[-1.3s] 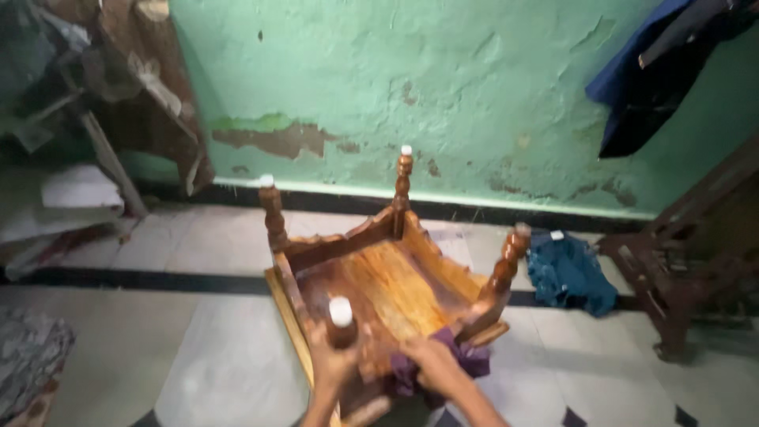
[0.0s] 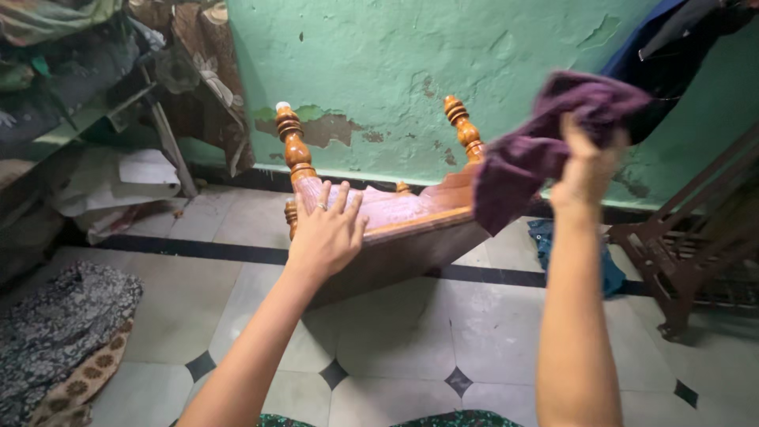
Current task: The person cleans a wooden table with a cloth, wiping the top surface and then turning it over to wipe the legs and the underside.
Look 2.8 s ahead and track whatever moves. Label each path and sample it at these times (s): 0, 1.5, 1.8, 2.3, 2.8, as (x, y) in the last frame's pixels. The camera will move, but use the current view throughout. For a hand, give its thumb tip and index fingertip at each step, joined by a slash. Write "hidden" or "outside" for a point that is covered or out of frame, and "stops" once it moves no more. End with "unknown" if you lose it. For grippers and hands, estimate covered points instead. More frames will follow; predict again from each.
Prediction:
wooden table: (391, 237) (385, 223) (398, 223) (401, 235) (411, 234)
purple cloth: (551, 142) (454, 233) (348, 250) (424, 222) (426, 231)
left hand: (363, 220)/(356, 192) (298, 198)/(277, 163) (303, 196)/(287, 165) (333, 215)/(285, 184) (307, 166)/(297, 176)
right hand: (569, 126)/(595, 110) (421, 220)/(423, 210) (355, 217)/(350, 200) (350, 208)/(335, 188) (334, 199)/(333, 192)

